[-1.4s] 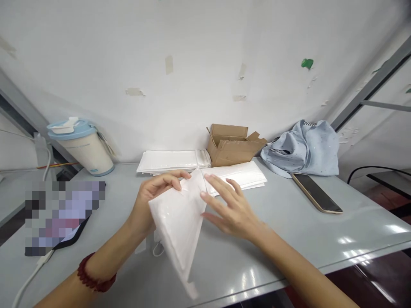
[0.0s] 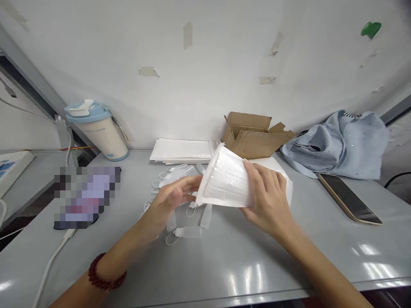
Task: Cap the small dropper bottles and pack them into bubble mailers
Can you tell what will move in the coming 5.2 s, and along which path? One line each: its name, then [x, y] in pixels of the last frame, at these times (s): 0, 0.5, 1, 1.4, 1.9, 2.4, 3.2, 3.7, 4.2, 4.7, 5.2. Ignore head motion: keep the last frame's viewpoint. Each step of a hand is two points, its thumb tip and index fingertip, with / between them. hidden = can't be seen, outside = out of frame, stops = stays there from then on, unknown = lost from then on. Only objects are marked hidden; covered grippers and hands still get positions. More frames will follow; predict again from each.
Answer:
white bubble mailer: [239, 181] [236, 205] [243, 189] [242, 194] [242, 199] [242, 199] [250, 205] [248, 205] [247, 216] [254, 189] [252, 198]
small translucent dropper bottle: [189, 232] [190, 231] [191, 231] [191, 203] [197, 183] [202, 185] [209, 198] hidden hidden hidden hidden
small translucent dropper bottle: [206, 216] [206, 216] [206, 216] [206, 216] [206, 216] [206, 216] [206, 216] [206, 216] [206, 214] [207, 212] [205, 208]
left hand: [187, 183]/[212, 185] [209, 210]/[211, 206] [206, 216]/[199, 222] [195, 207]/[194, 203] [196, 188]/[199, 178] [192, 192]/[194, 184] [203, 202]/[209, 209] [203, 199]/[199, 194] [213, 210]/[209, 214] [209, 218]/[208, 215] [198, 212]/[199, 207]
right hand: [244, 197]/[242, 162] [222, 218]/[220, 180] [242, 196]/[236, 174] [239, 205]/[229, 178] [236, 207]/[229, 176] [236, 210]/[228, 178] [236, 208]/[225, 182] [237, 213]/[222, 190] [230, 231]/[212, 193] [251, 199]/[240, 172] [243, 209]/[227, 179]

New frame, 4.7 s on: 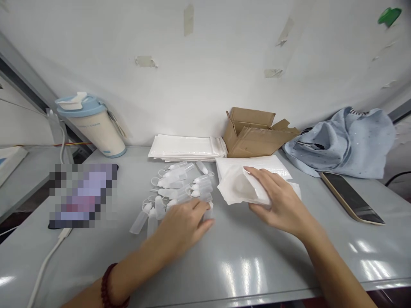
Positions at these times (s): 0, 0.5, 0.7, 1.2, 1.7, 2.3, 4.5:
white bubble mailer: [258, 188] [255, 198] [254, 206] [250, 208] [257, 192] [252, 202] [239, 217]
small translucent dropper bottle: [208, 211] [207, 208] [215, 206] hidden hidden hidden hidden
small translucent dropper bottle: hidden hidden hidden hidden [220, 223] [218, 200] hidden
left hand: [211, 218]/[210, 214] [199, 212]/[201, 207] [201, 212]/[210, 211] [207, 209]/[219, 213] [216, 234]/[227, 210] [205, 203]/[218, 195] [222, 225]/[224, 221]
right hand: [254, 199]/[244, 170] [245, 208]/[230, 178] [241, 216]/[223, 185] [238, 220]/[223, 187] [248, 202]/[237, 172] [242, 213]/[229, 181] [229, 239]/[205, 202]

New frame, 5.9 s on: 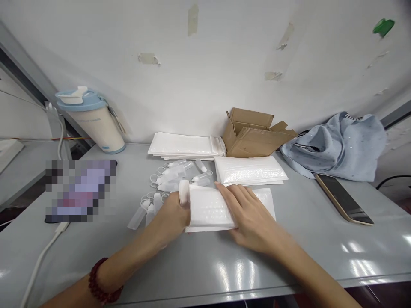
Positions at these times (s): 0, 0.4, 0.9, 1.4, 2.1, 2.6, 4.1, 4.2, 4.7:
white bubble mailer: [228, 208] [234, 209] [251, 210] [258, 217] [251, 166] [251, 167] [254, 177] stops
white bubble mailer: [186, 145] [186, 145] [186, 145] [186, 145] [186, 145] [192, 146] [216, 233] [213, 225] [238, 209]
right hand: [234, 217]/[217, 185] [222, 212]/[207, 194] [233, 209]/[216, 204] [233, 223]/[222, 222] [237, 180]/[242, 160] [237, 181]/[241, 161] [232, 205]/[222, 195] [229, 211]/[221, 202] [223, 221]/[212, 190]

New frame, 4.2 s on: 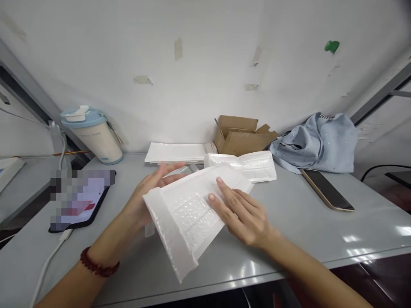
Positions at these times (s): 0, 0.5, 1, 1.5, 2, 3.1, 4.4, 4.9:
white bubble mailer: [199, 210] [224, 200] [230, 211] [229, 210] [228, 213] [223, 194] [220, 199] [221, 195]
small translucent dropper bottle: [166, 216] [166, 216] [166, 216] [166, 216] [166, 216] [166, 216] [154, 212] [193, 189]
left hand: [172, 165]/[186, 167] [190, 198]/[198, 183] [193, 215]/[198, 205] [198, 211]/[190, 183] [200, 207]/[205, 202] [169, 205]/[153, 216] [170, 199]/[148, 209] [190, 193]/[191, 185]
right hand: [219, 205]/[210, 197] [217, 218]/[204, 189] [209, 235]/[201, 194] [211, 226]/[200, 193] [211, 229]/[201, 190] [226, 208]/[213, 184] [223, 212]/[209, 187] [223, 208]/[213, 181]

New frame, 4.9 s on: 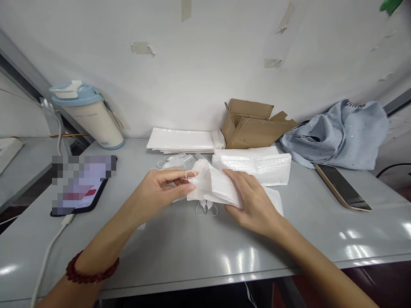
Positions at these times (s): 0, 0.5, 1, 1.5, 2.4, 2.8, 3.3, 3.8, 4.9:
white bubble mailer: [234, 190] [234, 185] [239, 178] [238, 183] [240, 194] [246, 176] [245, 178] [238, 189] [241, 194]
small translucent dropper bottle: [202, 203] [202, 203] [192, 189] [182, 166] hidden hidden hidden hidden hidden
small translucent dropper bottle: [210, 204] [210, 204] [210, 204] [210, 204] [210, 204] [213, 196] [185, 157] [199, 181] [202, 189]
left hand: [195, 184]/[197, 175] [188, 173]/[190, 172] [197, 205]/[193, 209] [173, 167]/[171, 166] [199, 187]/[205, 190] [218, 226]/[216, 220] [170, 164]/[166, 164] [187, 176]/[181, 179] [211, 192]/[206, 180]
right hand: [230, 201]/[221, 172] [231, 196]/[225, 169] [234, 190]/[231, 164] [232, 196]/[226, 168] [228, 200]/[222, 175] [239, 185]/[238, 160] [237, 187]/[235, 162] [231, 200]/[223, 173] [230, 199]/[224, 175]

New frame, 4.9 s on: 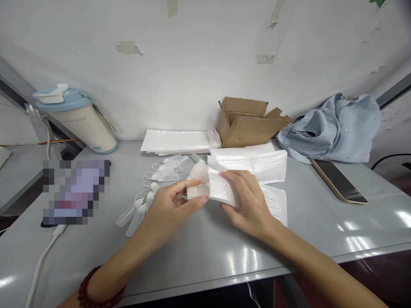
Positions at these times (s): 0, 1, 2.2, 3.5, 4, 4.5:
white bubble mailer: [238, 194] [240, 203] [233, 196] [246, 209] stops
small translucent dropper bottle: [198, 192] [191, 197] [203, 195] hidden hidden hidden
left hand: [207, 194]/[202, 182] [198, 194]/[199, 191] [179, 185]/[185, 187] unknown
right hand: [227, 199]/[220, 176] [222, 211]/[206, 189] [230, 207]/[217, 182] [209, 222]/[200, 192] [206, 227]/[199, 190] [211, 220]/[201, 205]

